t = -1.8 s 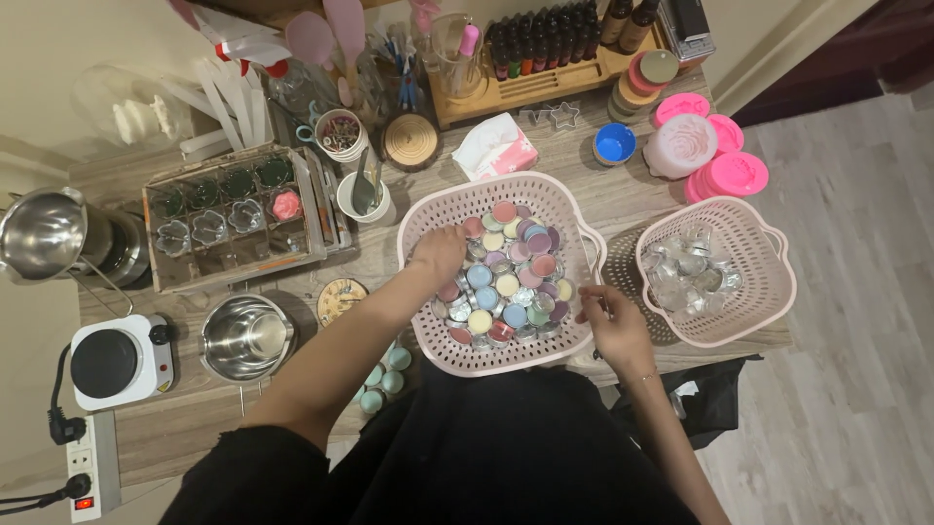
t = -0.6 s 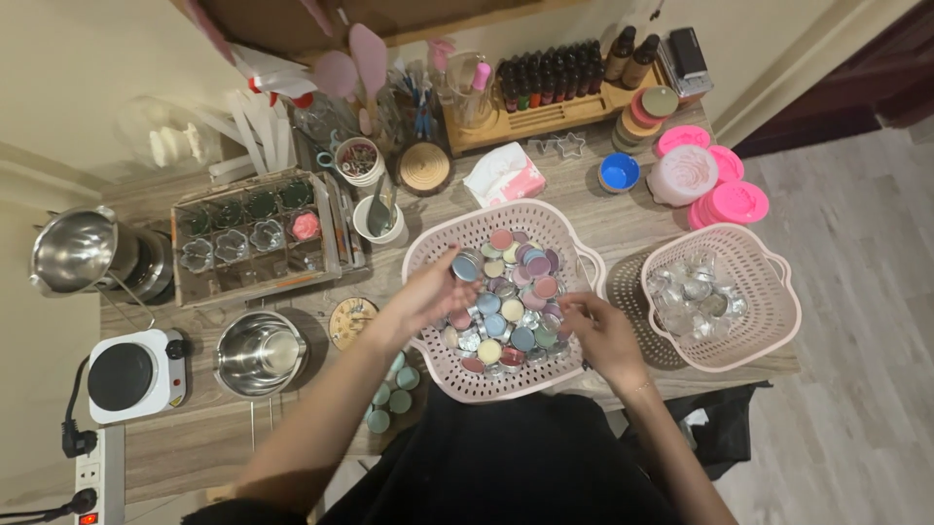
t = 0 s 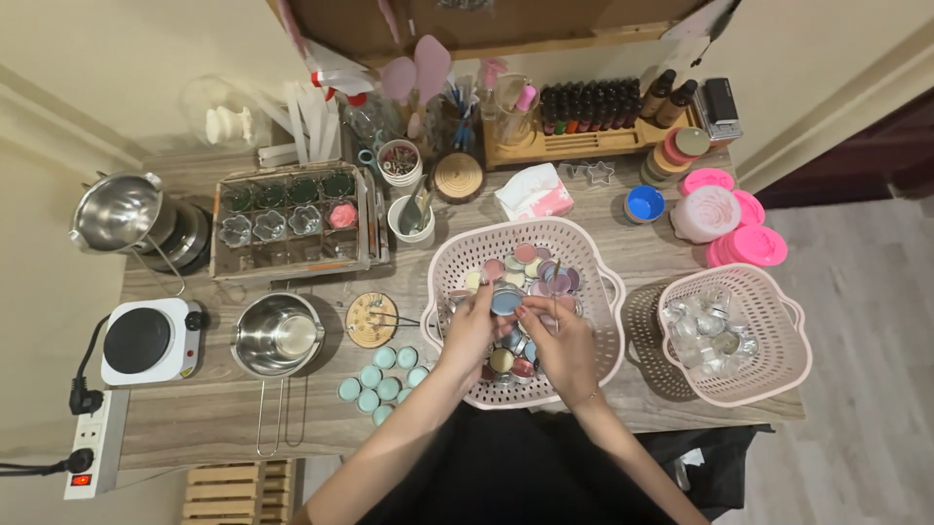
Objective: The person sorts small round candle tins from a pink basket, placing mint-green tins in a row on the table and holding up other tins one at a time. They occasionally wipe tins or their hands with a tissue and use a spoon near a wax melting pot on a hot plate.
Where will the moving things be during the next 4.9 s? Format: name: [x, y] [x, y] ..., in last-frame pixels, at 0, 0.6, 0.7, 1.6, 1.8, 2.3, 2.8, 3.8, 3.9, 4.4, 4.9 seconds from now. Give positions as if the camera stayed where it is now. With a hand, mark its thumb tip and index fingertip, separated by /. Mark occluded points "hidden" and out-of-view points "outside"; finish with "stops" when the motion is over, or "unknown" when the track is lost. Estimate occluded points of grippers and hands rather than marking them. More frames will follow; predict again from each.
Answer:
light blue candle tin: hidden hidden hidden hidden hidden [565, 338] [652, 389] [634, 383] hidden hidden hidden
mint-green candle tin: hidden hidden hidden hidden hidden hidden hidden [503, 315] [461, 316] [349, 431] [351, 418]
left hand: [484, 284]/[505, 294] [486, 295]/[506, 307] [498, 303]/[510, 311] [485, 311]/[475, 301] [506, 375]/[504, 342] [491, 387]/[507, 348] [496, 369]/[500, 337] [514, 333]/[495, 296] [477, 336]/[458, 303] [365, 430]/[335, 427] [422, 378]/[409, 351]
right hand: [519, 311]/[520, 300] [534, 315]/[530, 301] [523, 323]/[523, 302] [546, 336]/[548, 326] [523, 365]/[542, 338] [555, 351]/[568, 338] [639, 394]/[661, 384] [641, 398]/[642, 388] [622, 392]/[621, 381] [595, 363]/[594, 357] [598, 370]/[594, 363]

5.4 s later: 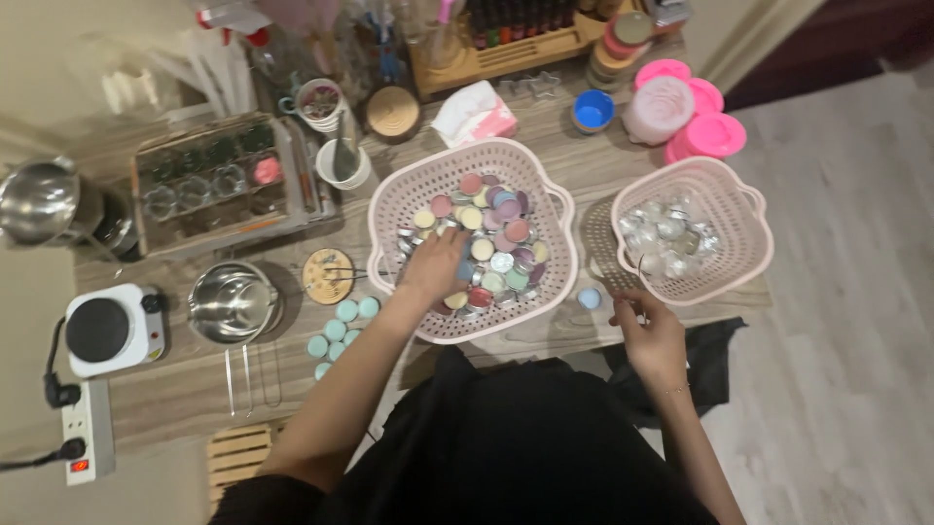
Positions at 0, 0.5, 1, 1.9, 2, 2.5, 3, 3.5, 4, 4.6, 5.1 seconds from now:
small gold spoon: [639, 274] hidden hidden hidden hidden [537, 251] [546, 253] [628, 325] [638, 332] [617, 315] [595, 297]
light blue candle tin: [454, 253] [451, 254] [448, 255] [457, 259] [458, 260] [487, 279] [490, 282] [605, 338] [608, 329] [560, 304] [560, 304]
light blue candle tin: [464, 270] [464, 270] [464, 270] [469, 268] [473, 269] [501, 277] [512, 283] hidden hidden [610, 289] [610, 289]
left hand: [464, 287]/[466, 232] [464, 272]/[460, 241] [451, 259]/[439, 250] [464, 282]/[473, 251] [463, 279]/[462, 248] [490, 300]/[492, 262] [500, 303]/[494, 259] [592, 357]/[601, 318] [501, 304]/[496, 283] [505, 286]/[501, 283] [548, 307]/[555, 300]
right hand: [619, 303]/[619, 295] [625, 313]/[623, 304] [595, 306]/[591, 297] [604, 305]/[599, 298] [604, 304]/[599, 297] [519, 291]/[508, 271] [536, 280]/[508, 264] [599, 348]/[595, 339] [605, 330]/[607, 331] [600, 317]/[626, 302] [567, 317]/[561, 300]

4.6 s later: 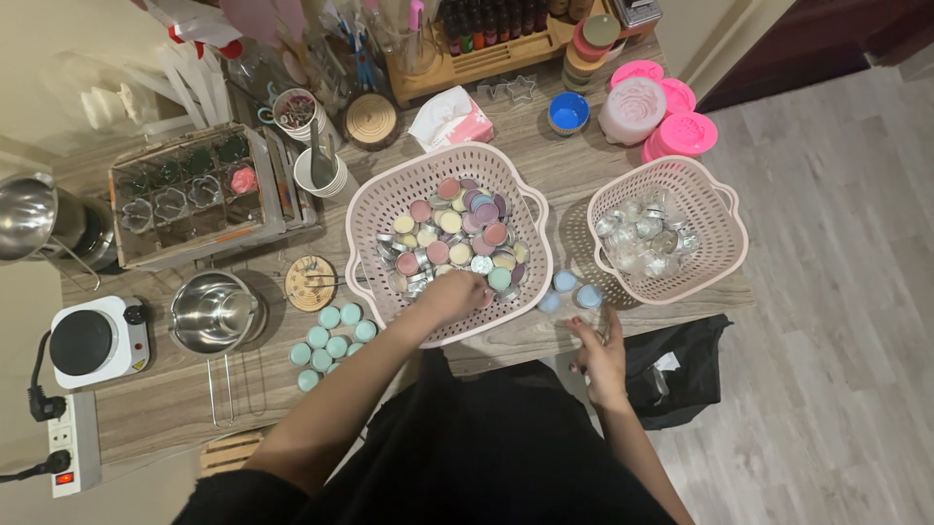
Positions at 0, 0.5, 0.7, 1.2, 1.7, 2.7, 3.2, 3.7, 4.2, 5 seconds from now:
small gold spoon: [595, 322] [569, 305] [584, 311] [616, 322] [619, 295] [598, 274] [597, 273] [593, 270] [556, 264] [505, 254]
pink candle tin: hidden [535, 317] [560, 325] [575, 327] [575, 306] [556, 289] [555, 291] [552, 290] [527, 291] [491, 291]
mint-green candle tin: hidden hidden hidden hidden hidden [466, 287] [466, 287] [453, 285] [432, 268] [289, 418]
left hand: [484, 296]/[481, 292] [522, 317]/[530, 309] [507, 297]/[510, 292] [505, 289]/[506, 271] [495, 285]/[494, 277] [473, 315]/[451, 296] [481, 323]/[466, 323] [448, 275]/[459, 292] [413, 260]/[446, 272] [270, 407]/[302, 395]
right hand: [579, 324]/[606, 309] [541, 326]/[537, 309] [567, 329]/[560, 323] [587, 324]/[585, 325] [586, 306]/[586, 307] [565, 282]/[567, 276] [565, 285]/[565, 283] [562, 282]/[560, 281] [533, 286]/[526, 286] [491, 284]/[487, 285]

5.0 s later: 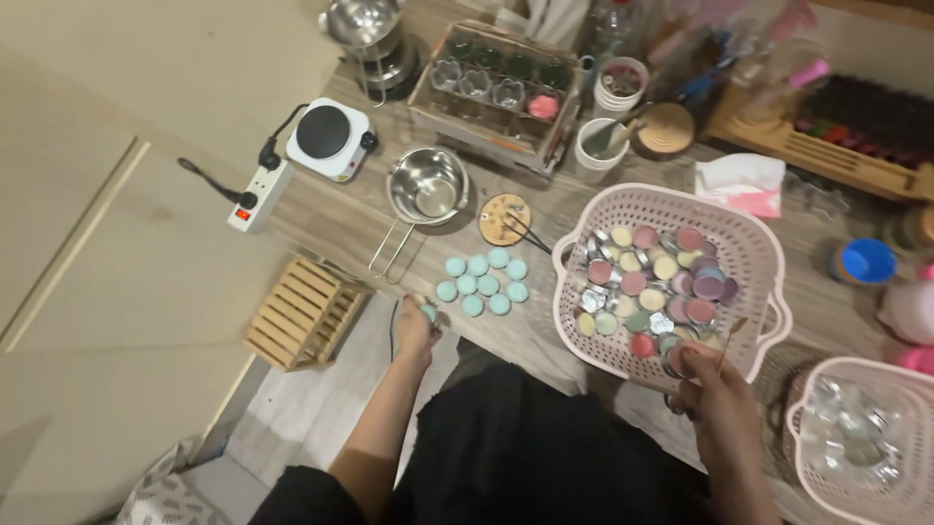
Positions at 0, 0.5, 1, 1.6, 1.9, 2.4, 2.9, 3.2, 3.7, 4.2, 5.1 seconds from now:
small gold spoon: [728, 343] [704, 336] hidden hidden hidden hidden hidden hidden hidden [589, 230] [650, 256]
pink candle tin: [682, 360] [661, 352] [654, 349] hidden hidden hidden hidden hidden hidden hidden hidden
mint-green candle tin: [426, 312] [420, 276] stops
cream and pink candle tins: hidden hidden [487, 300] [532, 294] [495, 281] [514, 260] [601, 294] [597, 290] [550, 282] [496, 255] [560, 274]
cream candle tin: hidden hidden hidden hidden hidden [619, 277] [632, 281] [641, 279] hidden hidden hidden
left hand: [411, 289]/[437, 298] [396, 263]/[414, 267] [464, 285]/[497, 289] [526, 272]/[551, 289] [482, 258]/[514, 277] [508, 235]/[538, 257] [598, 258]/[627, 283] [596, 255]/[624, 276] [567, 249]/[574, 272] [504, 219]/[519, 241] [565, 241]/[578, 254]
right hand: [692, 356]/[679, 351] [672, 350]/[662, 347] [669, 345]/[661, 334] [624, 296]/[630, 292] [589, 281]/[604, 264] [619, 285]/[625, 271] [630, 277]/[626, 270] [655, 276]/[649, 273] [619, 254]/[616, 254] [573, 249]/[592, 233] [593, 275]/[606, 241]

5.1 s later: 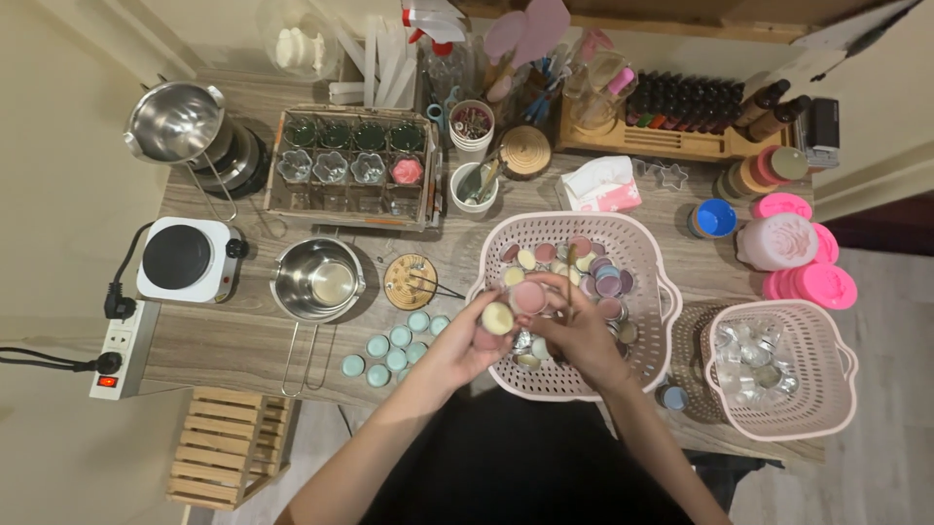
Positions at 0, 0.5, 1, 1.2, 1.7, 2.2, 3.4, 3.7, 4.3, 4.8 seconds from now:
small gold spoon: [569, 284] [607, 271] hidden hidden hidden hidden hidden hidden [625, 252] [602, 263]
cream and pink candle tins: [495, 324] [510, 298] [492, 298] [466, 300] [459, 304] [448, 312] [486, 311] [531, 312] [468, 344] [480, 347]
dusty rose candle tin: [527, 298] [569, 275] [580, 289] [570, 307] hidden hidden hidden hidden hidden hidden
light blue candle tin: hidden hidden hidden hidden hidden [529, 285] [668, 428] [666, 405] stops
light blue candle tin: hidden hidden hidden hidden hidden hidden [623, 272] [623, 272] [617, 274] [600, 288]
left hand: [488, 290]/[504, 297] [504, 267]/[523, 277] [480, 275]/[501, 272] [454, 278]/[473, 272] [446, 288]/[458, 269] [434, 293]/[447, 278] [478, 287]/[497, 278] [523, 291]/[542, 282] [457, 320]/[473, 309] [468, 324]/[485, 314]
right hand: [527, 320]/[526, 281] [558, 299]/[565, 266] [570, 305]/[582, 283] [560, 315]/[574, 299] [509, 312]/[527, 289] [539, 289]/[527, 279] [681, 439]/[673, 440] [656, 414]/[664, 429] [607, 284]/[634, 277] [586, 295]/[614, 278]

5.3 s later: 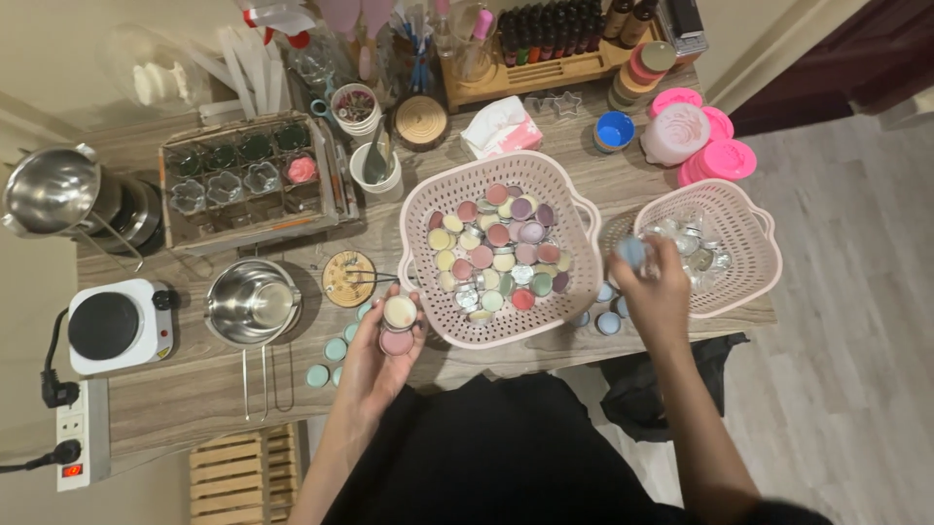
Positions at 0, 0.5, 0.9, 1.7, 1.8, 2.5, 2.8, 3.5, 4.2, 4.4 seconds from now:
small gold spoon: [520, 215] [526, 221] [532, 227] hidden hidden hidden hidden hidden [458, 242] [457, 238]
cream and pink candle tins: [398, 321] [420, 282] [401, 311] [333, 335] [330, 336] [318, 342] [317, 347] [325, 350] stops
light blue candle tin: [630, 252] [590, 338] [584, 339] [574, 341] [574, 341] [574, 341] [574, 341] [574, 341] hidden hidden
left hand: [380, 302]/[398, 289] [402, 264]/[421, 251] [379, 293]/[397, 279] [308, 321]/[329, 300] [306, 322]/[327, 302] [292, 331]/[313, 310] [287, 336]/[308, 313] [299, 337]/[320, 314] stops
right hand: [609, 259]/[634, 241] [583, 344]/[614, 329] [532, 253]/[551, 239] [498, 248]/[501, 243] [502, 241]/[507, 252] [471, 258]/[481, 255] [468, 241]/[481, 244] [489, 211]/[491, 218] [464, 267]/[473, 252] [463, 270]/[476, 246]

